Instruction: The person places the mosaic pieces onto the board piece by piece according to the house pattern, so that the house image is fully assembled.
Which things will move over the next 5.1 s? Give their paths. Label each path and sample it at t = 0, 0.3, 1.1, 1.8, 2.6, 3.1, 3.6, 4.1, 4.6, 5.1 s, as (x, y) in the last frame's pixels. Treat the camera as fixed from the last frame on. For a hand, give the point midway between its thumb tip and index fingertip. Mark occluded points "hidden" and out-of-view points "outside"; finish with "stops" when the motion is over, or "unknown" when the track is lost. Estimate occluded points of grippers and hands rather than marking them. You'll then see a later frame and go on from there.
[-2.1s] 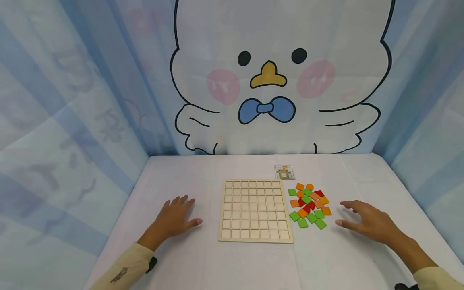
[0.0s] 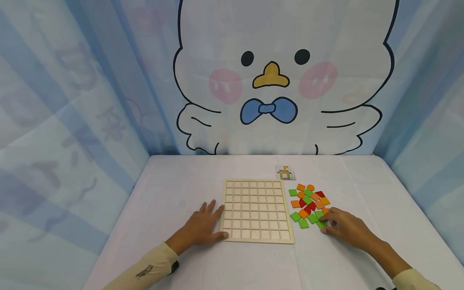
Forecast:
green square mosaic tile: (322, 225) (322, 224) (323, 226) (324, 226) (321, 222) (315, 220) (302, 221) (291, 224) (281, 227) (267, 228)
right hand: (319, 227) (319, 227) (319, 227) (319, 228) (317, 222) (311, 221) (300, 221) (289, 224) (279, 227) (267, 229)

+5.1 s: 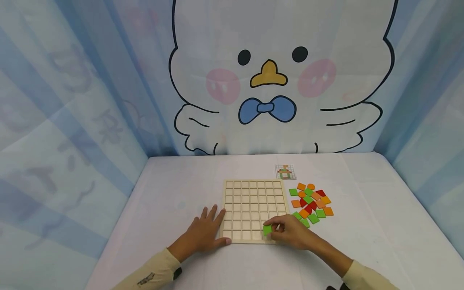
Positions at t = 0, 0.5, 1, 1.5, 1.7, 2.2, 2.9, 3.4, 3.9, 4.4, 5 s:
green square mosaic tile: (268, 230) (256, 229) (245, 230) (241, 231) (241, 232) (239, 234) stops
right hand: (267, 230) (255, 229) (246, 231) (241, 232) (241, 232) (241, 233) (240, 234) (240, 233) (244, 232) (265, 222) (295, 218)

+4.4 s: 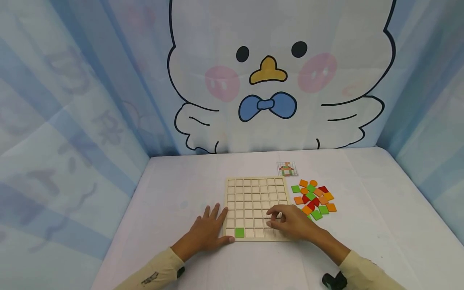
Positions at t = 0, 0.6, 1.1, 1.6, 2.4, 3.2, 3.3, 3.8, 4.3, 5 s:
green square mosaic tile: (307, 220) (307, 220) (307, 220) (308, 218) (308, 220) (301, 218) (300, 218) (288, 217) (275, 217) (260, 219)
right hand: (268, 219) (298, 215) (305, 220) (305, 220) (306, 219) (301, 217) (299, 217) (288, 217) (276, 218) (261, 219)

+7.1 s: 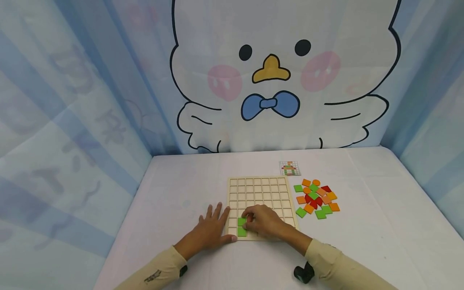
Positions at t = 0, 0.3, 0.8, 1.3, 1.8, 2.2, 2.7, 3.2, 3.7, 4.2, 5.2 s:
green square mosaic tile: (301, 213) (301, 213) (301, 213) (301, 213) (301, 213) (301, 213) (301, 213) (301, 212) (301, 211) (300, 209) (288, 207)
right hand: (244, 222) (244, 221) (244, 221) (245, 221) (266, 214) (286, 208) (299, 211) (300, 211) (299, 210) (298, 208) (287, 207)

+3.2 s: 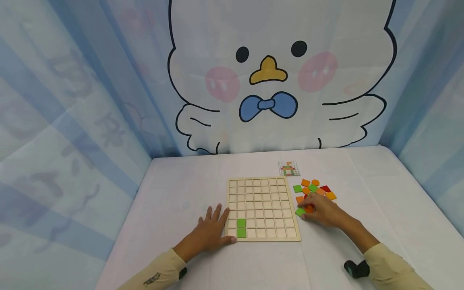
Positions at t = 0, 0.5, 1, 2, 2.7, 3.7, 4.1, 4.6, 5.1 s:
green square mosaic tile: (300, 212) (300, 211) (299, 209) (288, 207) (270, 210) (255, 210) (249, 213) (243, 214) (241, 214)
right hand: (300, 211) (299, 210) (298, 208) (286, 207) (271, 210) (256, 210) (249, 212) (245, 213) (243, 213)

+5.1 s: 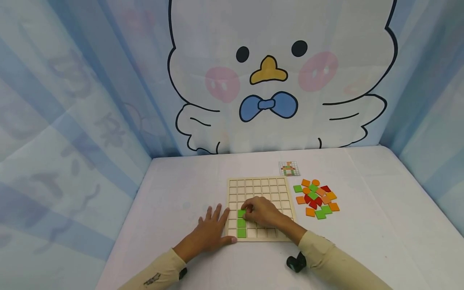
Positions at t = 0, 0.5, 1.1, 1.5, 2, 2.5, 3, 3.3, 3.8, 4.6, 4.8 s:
right hand: (243, 213) (243, 213) (243, 213) (247, 210) (266, 206) (287, 205) (314, 199) (324, 202) (332, 206) stops

